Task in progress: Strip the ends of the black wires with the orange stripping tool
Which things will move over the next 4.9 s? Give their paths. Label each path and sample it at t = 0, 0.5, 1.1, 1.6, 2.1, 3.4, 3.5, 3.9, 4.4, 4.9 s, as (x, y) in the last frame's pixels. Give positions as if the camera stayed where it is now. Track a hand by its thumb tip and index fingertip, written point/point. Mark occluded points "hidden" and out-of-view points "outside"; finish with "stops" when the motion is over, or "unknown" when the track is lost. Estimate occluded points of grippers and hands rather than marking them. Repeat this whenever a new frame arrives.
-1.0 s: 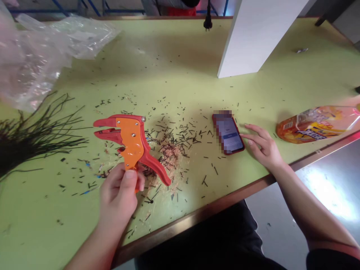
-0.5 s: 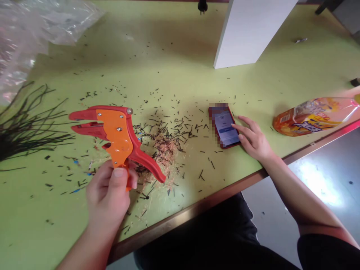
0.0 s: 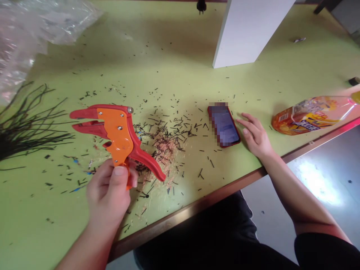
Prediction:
orange and red wire stripper: (119, 137) (119, 138) (121, 138) (121, 138) (121, 138) (170, 149) stops
left hand: (125, 167)/(130, 175) (124, 167)/(129, 178) (126, 166)/(130, 177) (126, 166)/(131, 179) (128, 165)/(131, 181) (156, 164)/(152, 163) (156, 164)/(152, 162) stops
right hand: (244, 130)/(236, 120) (243, 130)/(236, 120) (242, 130)/(236, 119) (242, 130)/(237, 119) (241, 130)/(236, 119) (241, 127)/(236, 118) (239, 126)/(233, 118) (230, 118)/(222, 112) (235, 113)/(225, 108) (236, 113)/(226, 108)

